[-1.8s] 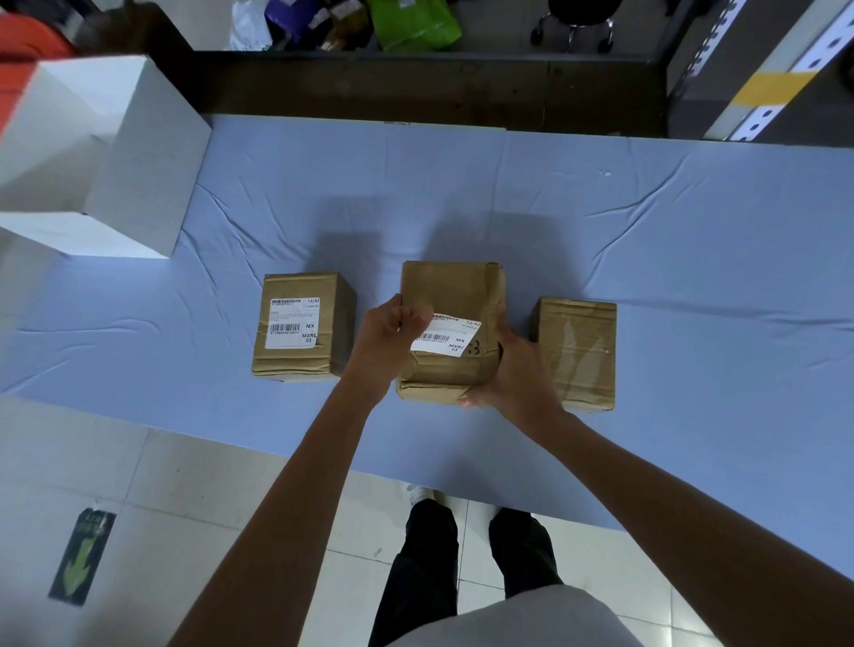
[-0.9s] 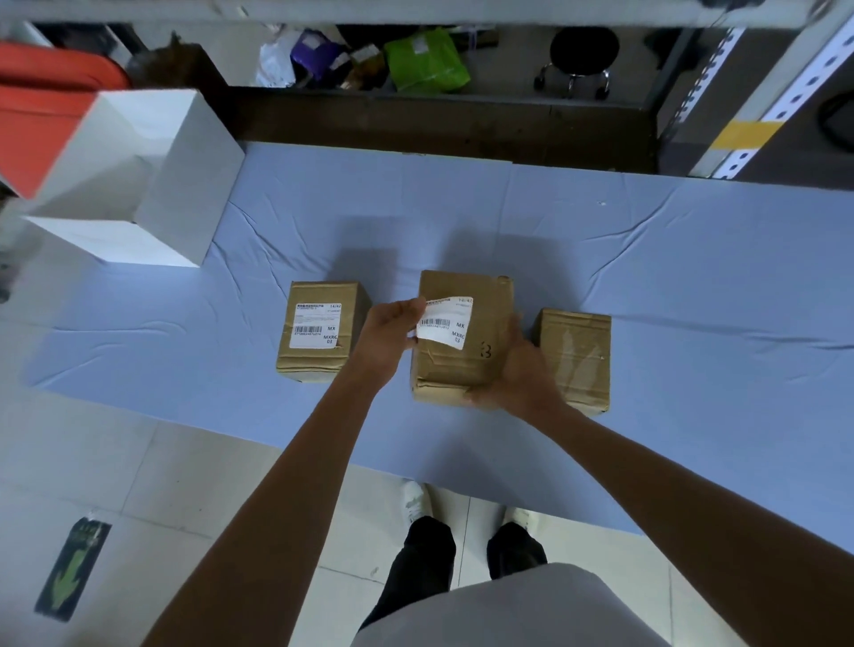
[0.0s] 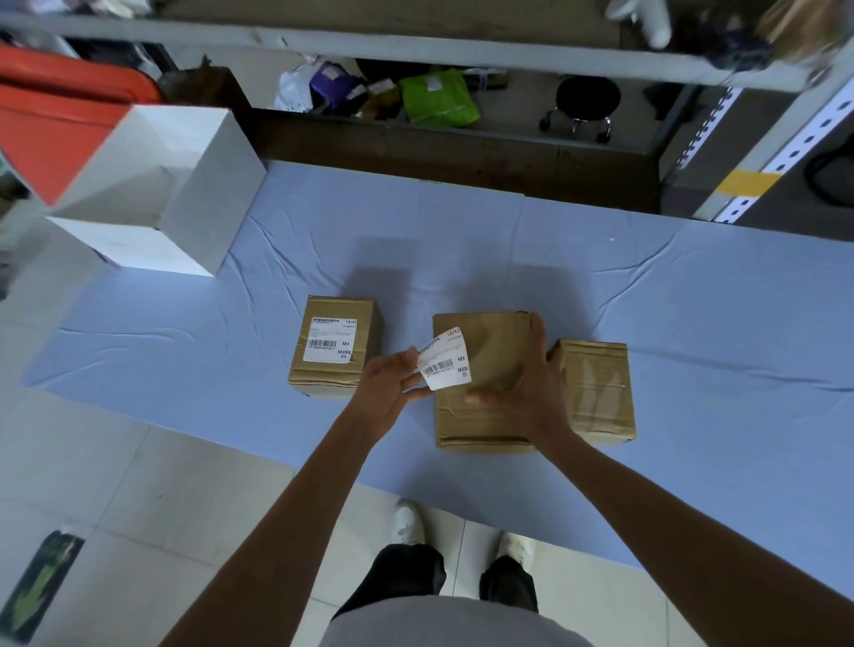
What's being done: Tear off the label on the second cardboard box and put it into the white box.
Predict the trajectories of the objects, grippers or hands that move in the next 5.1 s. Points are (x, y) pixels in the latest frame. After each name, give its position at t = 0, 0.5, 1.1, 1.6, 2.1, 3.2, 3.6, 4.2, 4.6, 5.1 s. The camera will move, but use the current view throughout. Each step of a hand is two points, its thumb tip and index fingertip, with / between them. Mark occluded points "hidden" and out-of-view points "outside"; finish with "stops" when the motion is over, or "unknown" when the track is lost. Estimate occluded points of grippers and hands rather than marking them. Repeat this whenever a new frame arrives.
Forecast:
large cardboard box: (486, 380) (490, 390) (492, 388) (492, 392) (480, 393) (485, 390) (482, 404) stops
white barcode label of the large box: (444, 360) (443, 366) (454, 369) (465, 385) (452, 393) (457, 366) (461, 348) (460, 334) stops
left hand: (416, 351)/(432, 362) (416, 361)/(434, 368) (428, 365)/(440, 373) (436, 376)/(443, 385) (427, 379)/(430, 390) (434, 345)/(438, 357) (442, 321)/(446, 337) (449, 342)/(438, 325) (458, 341)/(446, 323) (456, 327)/(449, 329)
right hand: (467, 392)/(536, 315) (495, 359)/(536, 317) (473, 380)/(535, 323) (483, 378)/(538, 327) (479, 386)/(532, 326) (544, 369)/(544, 354) (481, 343)/(494, 308) (480, 349)/(479, 318) (480, 334)/(472, 335) (471, 331)/(469, 333)

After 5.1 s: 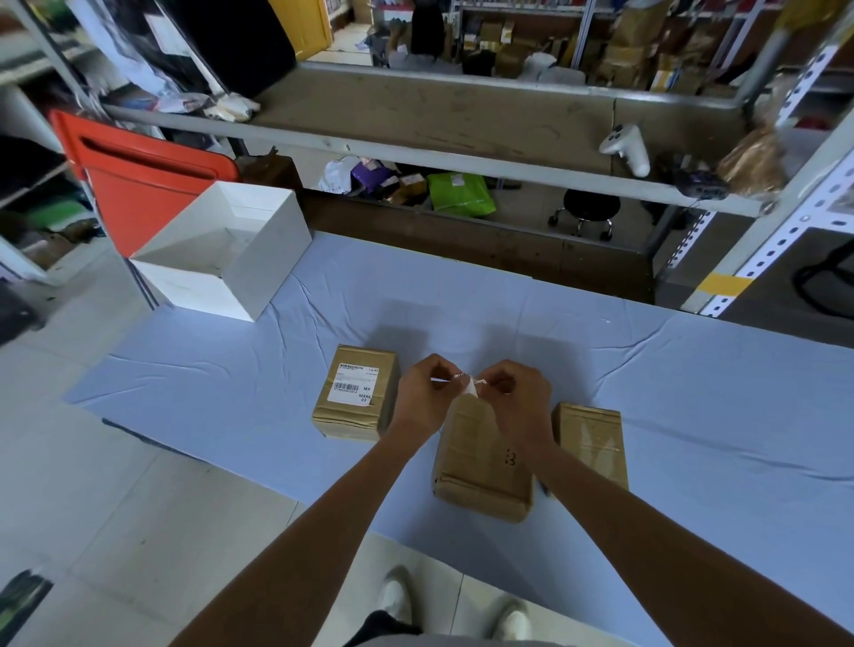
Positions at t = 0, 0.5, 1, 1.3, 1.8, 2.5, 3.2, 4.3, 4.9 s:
white barcode label of the large box: (470, 386) (465, 387) (452, 378) (448, 369) (435, 363) (416, 358) (350, 327) hidden (191, 227)
left hand: (467, 378)/(462, 378) (466, 385)/(468, 381) (457, 387)/(458, 378) (448, 362)/(445, 365) (430, 360)/(432, 361) (407, 352)/(412, 353) (350, 338)/(346, 328) (176, 245)/(175, 242) (182, 227)/(188, 224)
right hand: (481, 383)/(478, 384) (464, 384)/(473, 376) (451, 375)/(454, 369) (442, 374)/(441, 360) (429, 359)/(432, 368) (420, 354)/(417, 356) (358, 330)/(351, 324) (213, 267)/(206, 264) (222, 251)/(221, 249)

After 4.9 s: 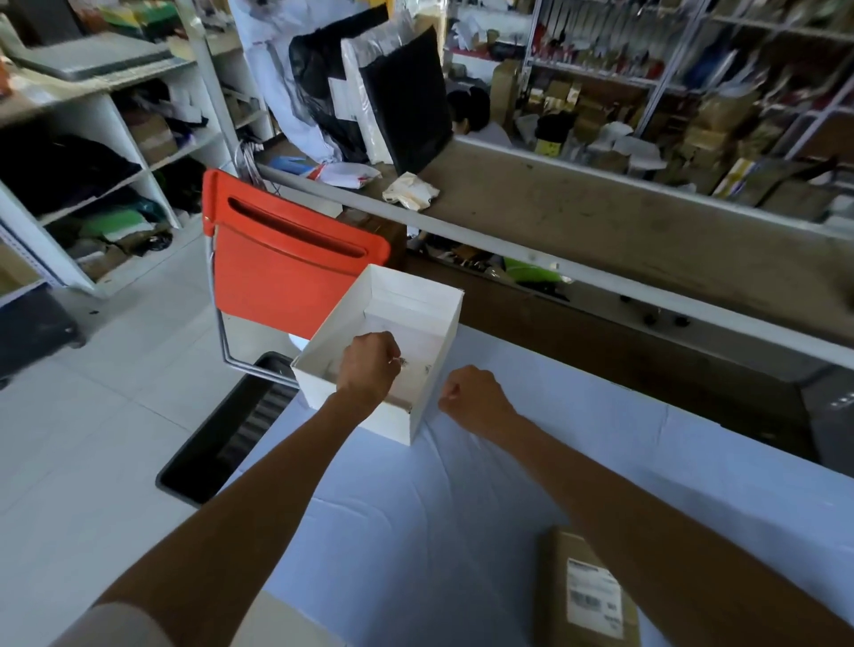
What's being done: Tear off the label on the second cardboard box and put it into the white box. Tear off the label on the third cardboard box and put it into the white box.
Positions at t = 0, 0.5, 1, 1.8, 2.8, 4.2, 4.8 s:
small cardboard box: (587, 594) (587, 594) (587, 594) (587, 594) (587, 594) (601, 591) (605, 590)
left hand: (391, 360)/(395, 355) (400, 366)/(404, 347) (427, 380)/(426, 362) (630, 567)/(624, 539) (595, 585)/(600, 571) (578, 591)/(582, 555) (582, 585)/(586, 556)
right hand: (439, 397)/(444, 400) (445, 389)/(454, 394) (459, 397)/(476, 407) (685, 577)/(703, 579) (675, 609)/(677, 596) outside/(636, 594) outside/(639, 597)

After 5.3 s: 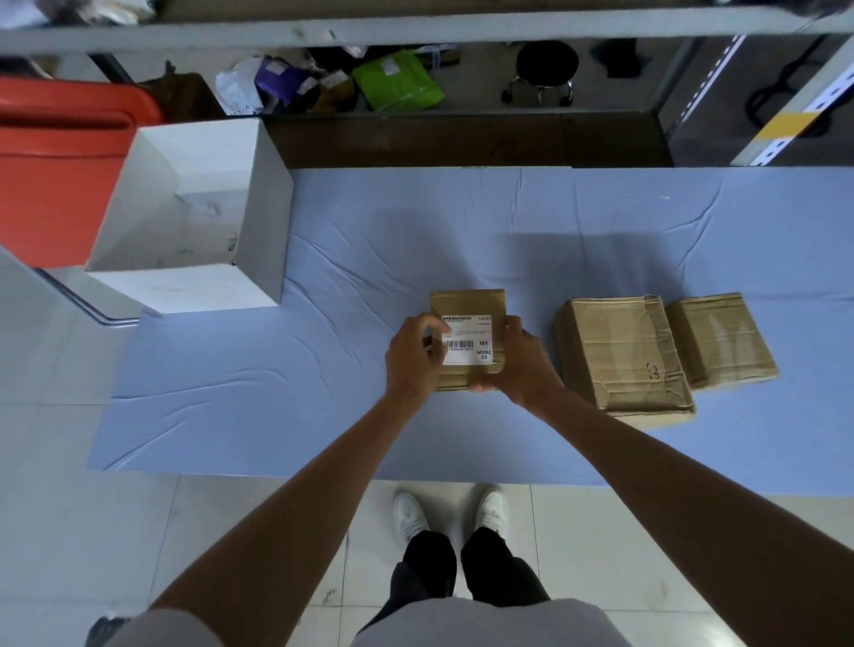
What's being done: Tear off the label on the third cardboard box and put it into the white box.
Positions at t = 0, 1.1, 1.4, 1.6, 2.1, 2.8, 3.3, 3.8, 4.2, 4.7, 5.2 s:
left hand: (442, 344)/(444, 332) (442, 343)/(442, 319) (443, 343)/(442, 321) (444, 343)/(445, 324) (443, 344)/(442, 321) (444, 318)/(441, 320) (443, 318)/(437, 322) (444, 318)/(438, 322) (422, 338)/(427, 314) (445, 323)/(438, 318) (447, 316)/(438, 322)

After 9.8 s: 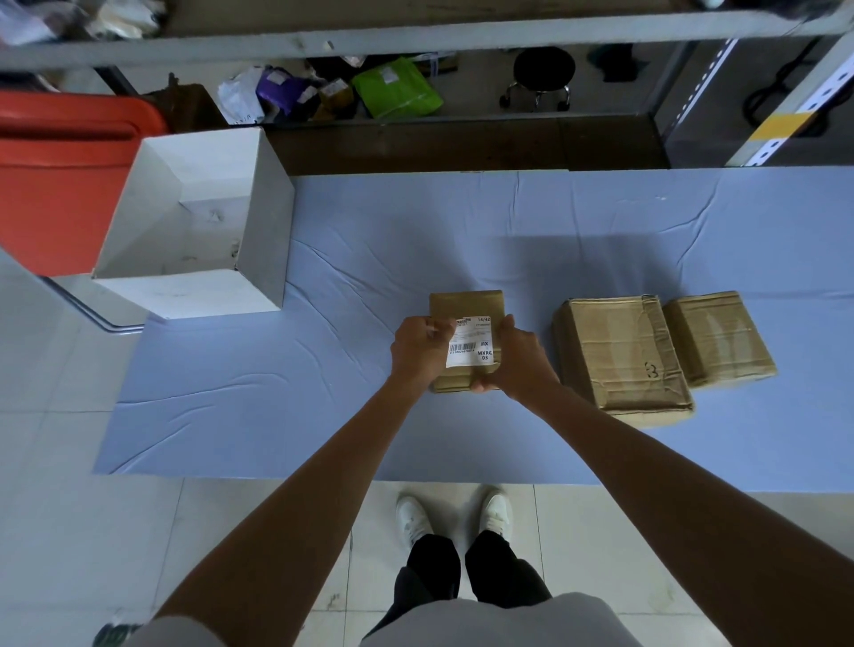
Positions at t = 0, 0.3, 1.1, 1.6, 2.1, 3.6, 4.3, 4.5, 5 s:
white barcode label of the small box: (468, 341) (468, 342) (468, 342) (467, 341) (464, 340) (447, 322) (429, 281) (434, 279) (424, 279)
left hand: (451, 316)/(448, 332) (451, 316)/(449, 334) (451, 316)/(448, 338) (449, 312)/(439, 327) (447, 312)/(443, 332) (422, 318)/(418, 308) (445, 333)/(429, 295) (449, 328)/(433, 290) (425, 303)/(398, 275)

